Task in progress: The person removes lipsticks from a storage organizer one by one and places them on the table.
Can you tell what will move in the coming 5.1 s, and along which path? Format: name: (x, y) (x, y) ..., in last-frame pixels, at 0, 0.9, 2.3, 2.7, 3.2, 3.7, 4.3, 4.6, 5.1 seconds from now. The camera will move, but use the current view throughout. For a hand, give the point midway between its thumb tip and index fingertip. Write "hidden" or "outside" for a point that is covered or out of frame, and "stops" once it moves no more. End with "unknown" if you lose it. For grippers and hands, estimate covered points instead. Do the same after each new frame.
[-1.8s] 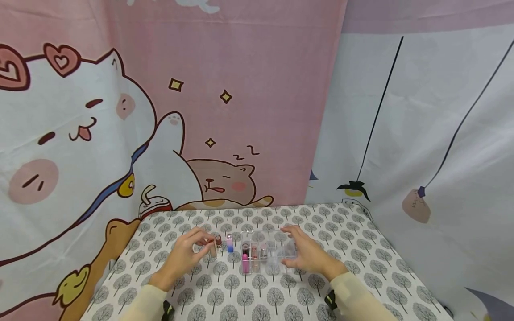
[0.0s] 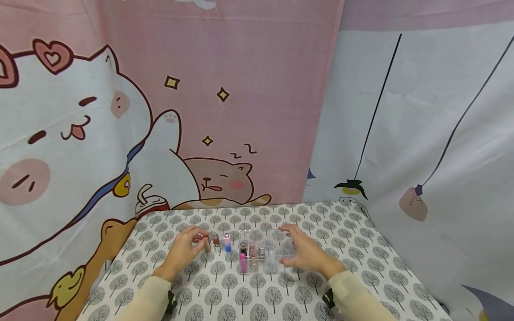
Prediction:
left hand: (212, 239) (212, 238) (227, 234) (236, 234) (244, 235) (252, 238) (261, 241) (264, 243) (269, 246)

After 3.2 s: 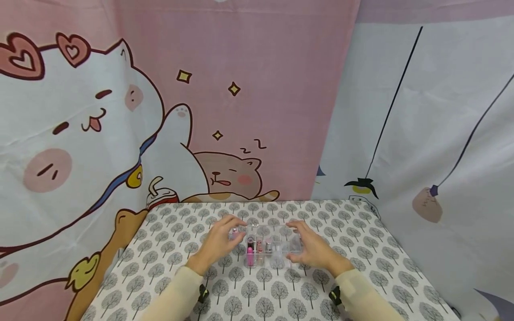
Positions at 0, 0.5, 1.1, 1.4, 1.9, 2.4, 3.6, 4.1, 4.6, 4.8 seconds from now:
left hand: (251, 230) (260, 233) (268, 236) (272, 239) (276, 242) stops

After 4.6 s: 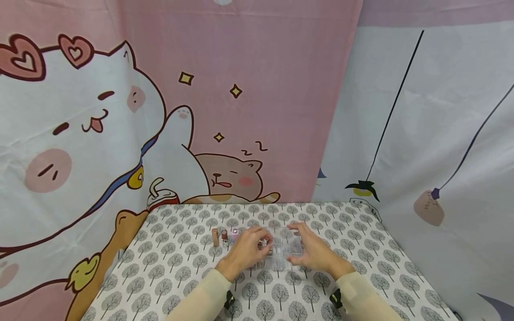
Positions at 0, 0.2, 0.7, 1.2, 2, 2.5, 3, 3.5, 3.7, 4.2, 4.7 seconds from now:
dark red lipstick with clear cap: (270, 247) (270, 246) (269, 245) (269, 244) (267, 242) (266, 242) (263, 241) (260, 240) (258, 240) (251, 240) (244, 240)
left hand: (278, 245) (278, 244) (277, 241) (276, 238) (272, 237) (270, 236) (268, 234) (265, 234) (263, 234) (256, 234) (248, 234)

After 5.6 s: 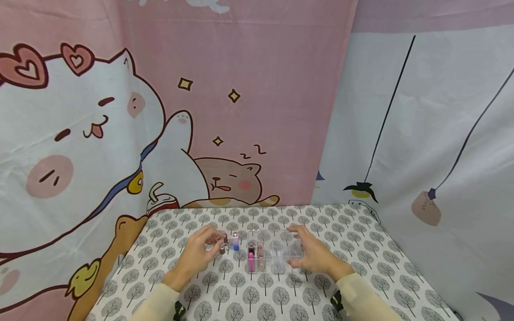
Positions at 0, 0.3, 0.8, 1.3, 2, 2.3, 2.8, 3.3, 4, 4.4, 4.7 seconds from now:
dark red lipstick with clear cap: (222, 247) (217, 247) (211, 246) (206, 244) stops
left hand: (227, 241) (222, 241) (216, 240) (210, 238) (211, 237) (211, 234) (217, 232) (229, 234) (254, 245) (266, 248) (268, 245)

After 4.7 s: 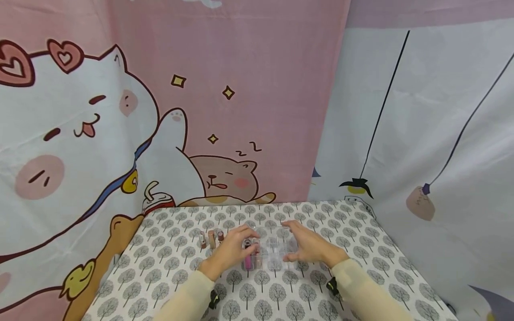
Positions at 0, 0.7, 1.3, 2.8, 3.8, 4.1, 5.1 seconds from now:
pale pink and gold lipstick: (258, 259) (258, 259) (258, 257) (257, 251) (252, 242) (247, 242) (235, 243)
left hand: (265, 243) (265, 249) (265, 253) (263, 246) (257, 239) (253, 236) (240, 235)

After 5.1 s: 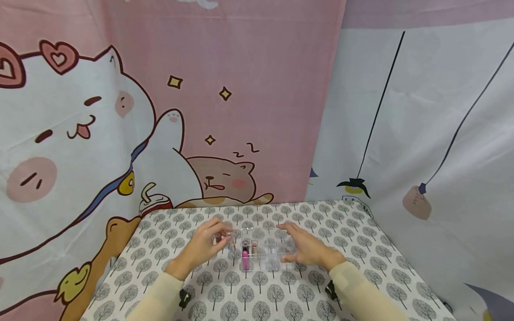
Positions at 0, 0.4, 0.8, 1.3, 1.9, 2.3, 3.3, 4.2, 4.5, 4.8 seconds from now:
left hand: (237, 236) (235, 243) (235, 245) (235, 246) (236, 247) (237, 245) (248, 241) (262, 243) (265, 244) (265, 245)

